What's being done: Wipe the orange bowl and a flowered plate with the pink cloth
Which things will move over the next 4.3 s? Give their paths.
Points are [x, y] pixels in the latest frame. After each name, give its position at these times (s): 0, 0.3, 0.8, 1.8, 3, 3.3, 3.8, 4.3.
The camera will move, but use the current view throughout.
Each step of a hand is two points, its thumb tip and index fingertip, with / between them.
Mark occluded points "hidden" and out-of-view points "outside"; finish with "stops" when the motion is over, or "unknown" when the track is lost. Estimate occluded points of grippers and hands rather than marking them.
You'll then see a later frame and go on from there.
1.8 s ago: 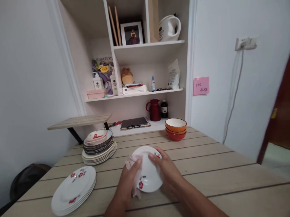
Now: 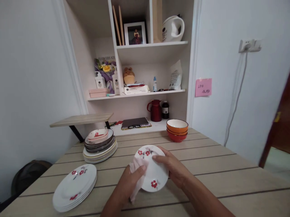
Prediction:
white plate with red flowers: [151, 168] [150, 167] [147, 162] [149, 165] [146, 166] [148, 170] [146, 163] [148, 168]
pink cloth: [137, 175] [137, 174] [136, 173] [137, 168] [135, 172] [134, 168] [137, 172] [133, 170]
left hand: [149, 166]/[149, 166] [148, 164]/[148, 164] [146, 159]/[144, 157] [146, 160]/[143, 159] [140, 156]/[141, 158] [143, 159]/[140, 163] [142, 156]/[142, 156] [144, 161]/[143, 158]
right hand: [152, 156]/[149, 150] [150, 155]/[150, 150] [150, 151]/[150, 148] [151, 152]/[150, 148] [149, 154]/[152, 151] [146, 159]/[149, 155] [150, 152]/[152, 148] [147, 158]/[146, 155]

